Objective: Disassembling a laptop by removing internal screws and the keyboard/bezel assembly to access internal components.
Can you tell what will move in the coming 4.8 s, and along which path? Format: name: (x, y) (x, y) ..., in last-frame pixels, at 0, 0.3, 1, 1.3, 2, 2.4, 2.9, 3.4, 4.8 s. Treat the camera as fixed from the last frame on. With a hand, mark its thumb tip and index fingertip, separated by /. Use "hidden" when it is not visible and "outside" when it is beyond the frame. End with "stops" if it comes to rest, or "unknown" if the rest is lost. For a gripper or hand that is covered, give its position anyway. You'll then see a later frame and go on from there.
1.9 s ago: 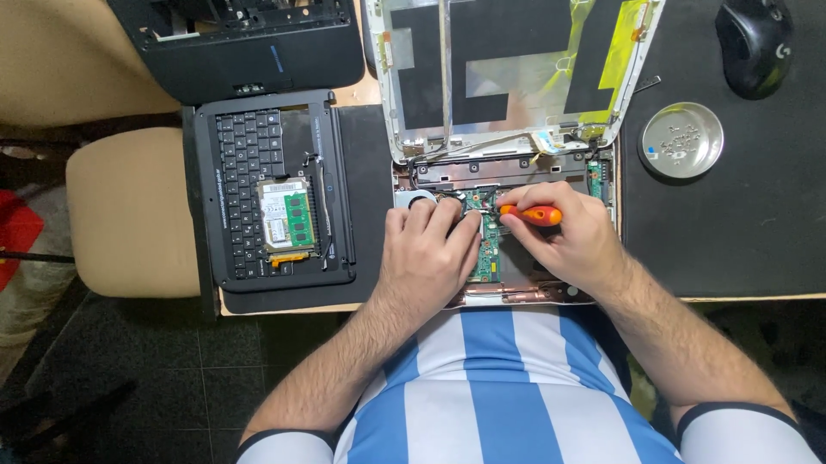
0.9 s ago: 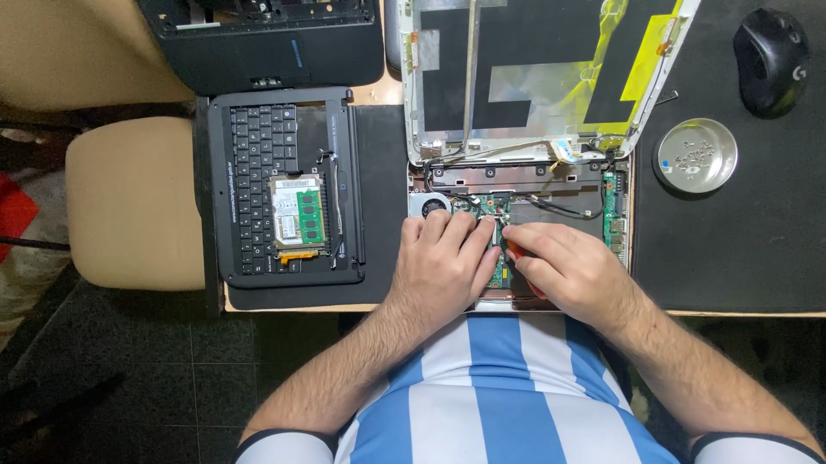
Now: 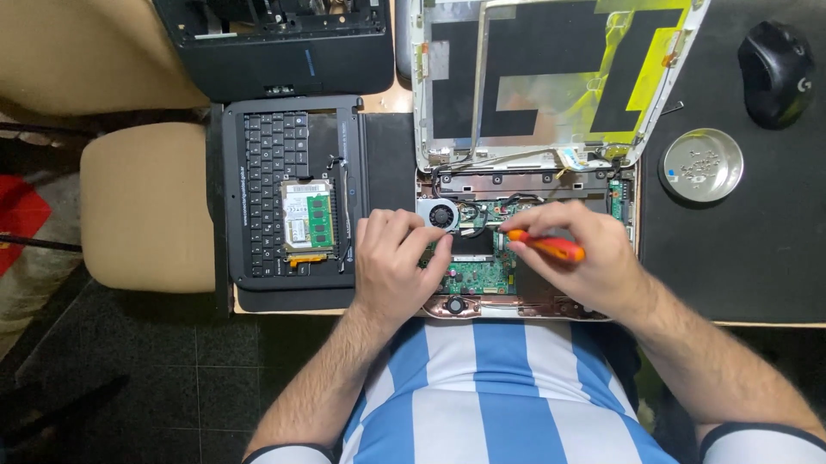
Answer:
orange-red screwdriver: (539, 242) (505, 192) (509, 228) (507, 236) hidden hidden hidden (513, 225) hidden
left hand: (444, 235)/(441, 239) (457, 238)/(454, 231) (445, 231)/(454, 229) (446, 232)/(454, 229) (460, 227)/(452, 230) (463, 226)/(450, 235) (465, 226)/(450, 235) (469, 222)/(464, 223) (457, 210)/(460, 209)
right hand: (513, 244)/(527, 230) (490, 209)/(505, 170) (504, 232)/(510, 232) (501, 236)/(493, 229) (486, 230)/(491, 229) (486, 229)/(493, 231) (490, 223)/(497, 225) stops

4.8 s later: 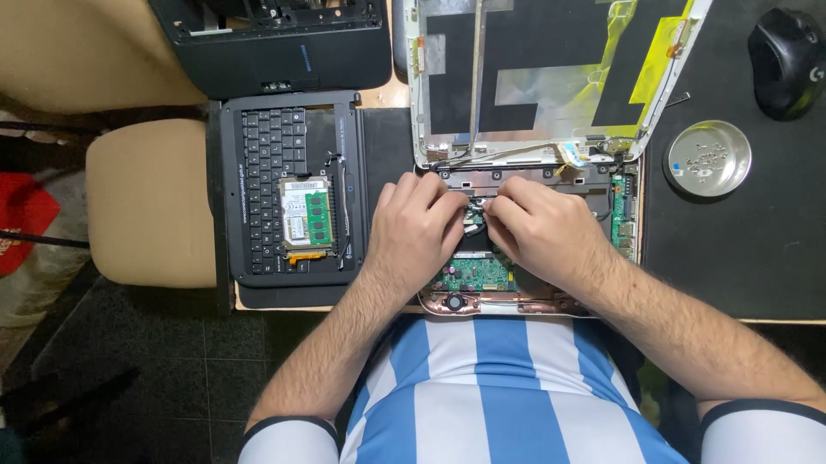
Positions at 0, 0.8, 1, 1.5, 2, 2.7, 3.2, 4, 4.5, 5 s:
orange-red screwdriver: hidden hidden hidden hidden hidden (518, 208) (472, 180) (433, 173) stops
left hand: (456, 205)/(459, 204) (469, 192)/(470, 192) (468, 192)/(469, 193) (471, 190)/(470, 190) (466, 203)/(464, 189) (419, 217)/(419, 209) (452, 265)/(425, 223) stops
right hand: (493, 213)/(500, 215) (489, 210)/(502, 216) (489, 210)/(501, 214) (489, 207)/(500, 210) (490, 206)/(501, 210) (500, 205)/(503, 201) (463, 197)/(448, 168) (439, 184)/(418, 153) (439, 184)/(420, 159) (408, 186)/(411, 174)

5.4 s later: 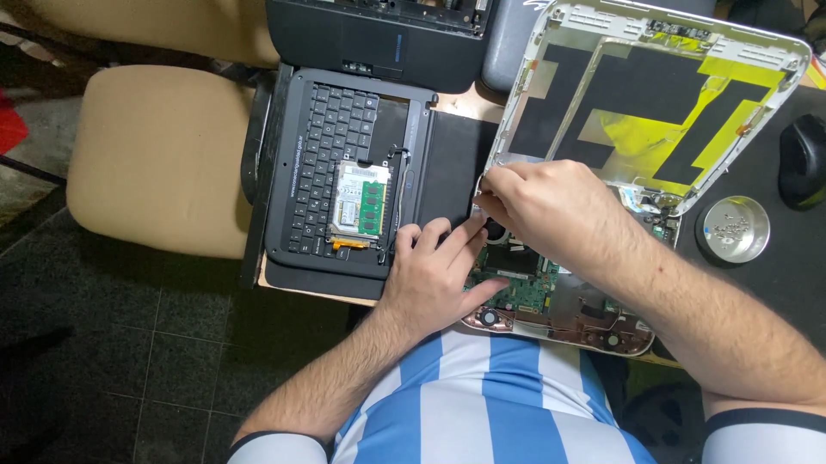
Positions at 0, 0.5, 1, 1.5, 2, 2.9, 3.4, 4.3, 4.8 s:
left hand: (503, 282)/(481, 237) (506, 280)/(483, 238) (505, 283)/(483, 236) (503, 284)/(481, 238) (502, 285)/(479, 247) (506, 290)/(485, 255) stops
right hand: (492, 201)/(495, 189) (491, 203)/(481, 188) (493, 223)/(470, 199) (483, 218)/(481, 185) (486, 208)/(487, 192) (511, 243)/(509, 236) (501, 245)/(501, 243) (493, 264)/(478, 249) (504, 250)/(487, 232)

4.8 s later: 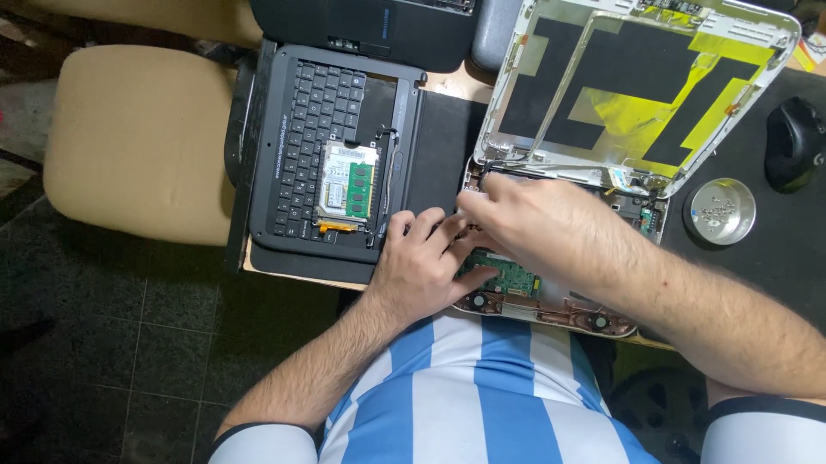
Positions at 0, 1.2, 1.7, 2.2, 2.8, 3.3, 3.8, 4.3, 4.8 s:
orange-red screwdriver: hidden hidden (586, 248) (679, 286) (672, 287) (678, 283) (621, 226) (502, 173) (497, 177)
left hand: (497, 270)/(472, 241) (497, 271)/(468, 249) (491, 233)/(488, 208) (492, 214)/(488, 206) (482, 220)/(487, 200) (484, 223)/(486, 194) (494, 222)/(480, 187) (489, 223)/(466, 219) (489, 225)/(465, 220)
right hand: (492, 231)/(475, 213) (478, 238)/(478, 209) (583, 259)/(605, 264) (677, 280)/(686, 284) (667, 278)/(677, 283) (673, 277)/(681, 279) (595, 236)/(621, 208) (501, 181)/(496, 155) (494, 185)/(487, 164)

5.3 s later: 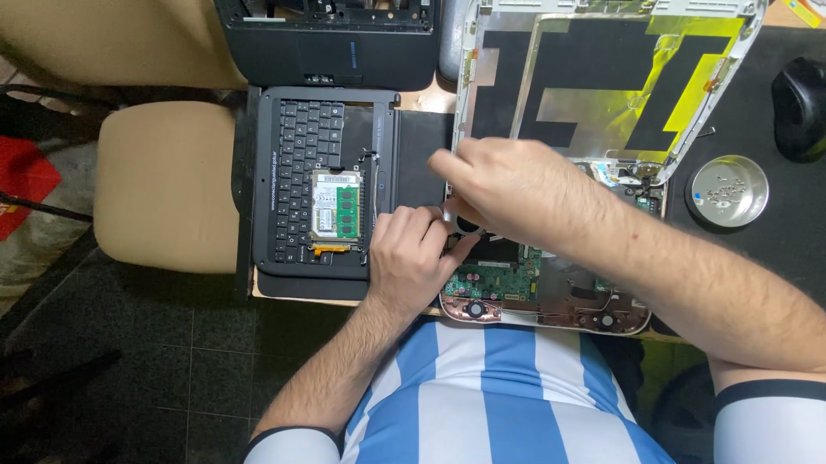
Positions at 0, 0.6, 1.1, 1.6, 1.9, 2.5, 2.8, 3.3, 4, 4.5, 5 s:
orange-red screwdriver: hidden hidden hidden hidden hidden (526, 172) (644, 238) (680, 282) (694, 288) stops
small silver cooling fan: (462, 223) hidden hidden hidden hidden hidden (476, 218) (324, 147) (315, 134) stops
black computer mouse: (801, 110) (801, 110) (801, 110) (801, 110) (801, 110) (801, 110) (801, 110) (801, 110) (801, 110) (819, 104) (807, 121)
left hand: (472, 234)/(446, 236) (474, 235)/(460, 235) (473, 245)/(486, 229) (461, 248)/(473, 231) (463, 247)/(476, 229) (475, 239)/(479, 207) (472, 229)/(463, 209) (337, 152)/(309, 136) (472, 200)/(464, 205) (504, 231)/(478, 246) (505, 241)/(473, 254)
right hand: (455, 200)/(451, 175) (449, 194)/(442, 179) (448, 197)/(439, 182) (442, 193)/(437, 178) (441, 191)/(440, 173) (544, 178)/(543, 174) (635, 249)/(653, 250) (675, 279)/(683, 292) (823, 164)/outside (804, 127)/outside (792, 136)/(802, 94)

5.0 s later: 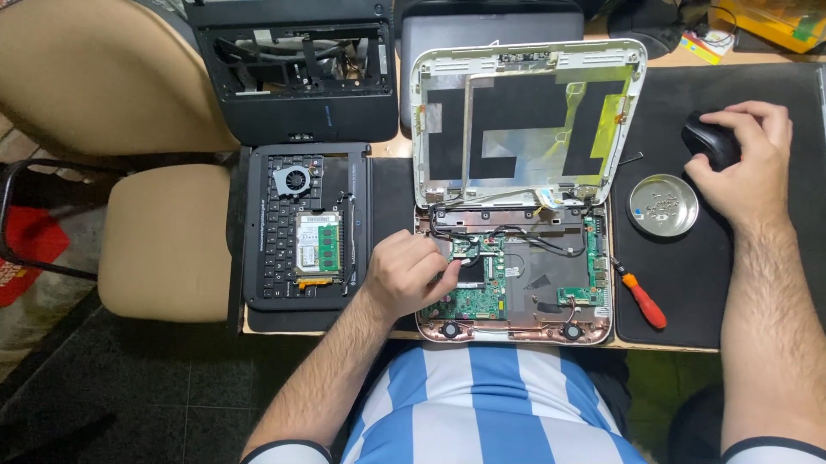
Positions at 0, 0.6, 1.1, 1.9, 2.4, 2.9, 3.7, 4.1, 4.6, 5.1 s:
orange-red screwdriver: (638, 291) (638, 291) (638, 291) (638, 291) (638, 291) (638, 291) (627, 288) (652, 287) (658, 279) (660, 279)
black computer mouse: (712, 140) (708, 144) (707, 142) (796, 100) (788, 94) (784, 102) (784, 102) (784, 102) hidden hidden
left hand: (458, 259)/(433, 274) (462, 262)/(437, 276) (463, 262)/(437, 275) (465, 261)/(440, 275) (463, 261)/(438, 276) (464, 262)/(439, 276) (422, 289)/(420, 284) (413, 296)/(414, 277) (444, 268)/(436, 265) (472, 266)/(454, 254)
right hand: (706, 154)/(704, 119) (703, 157)/(700, 123) (703, 156)/(700, 122) (779, 116)/(822, 79) (765, 103)/(808, 73) unknown

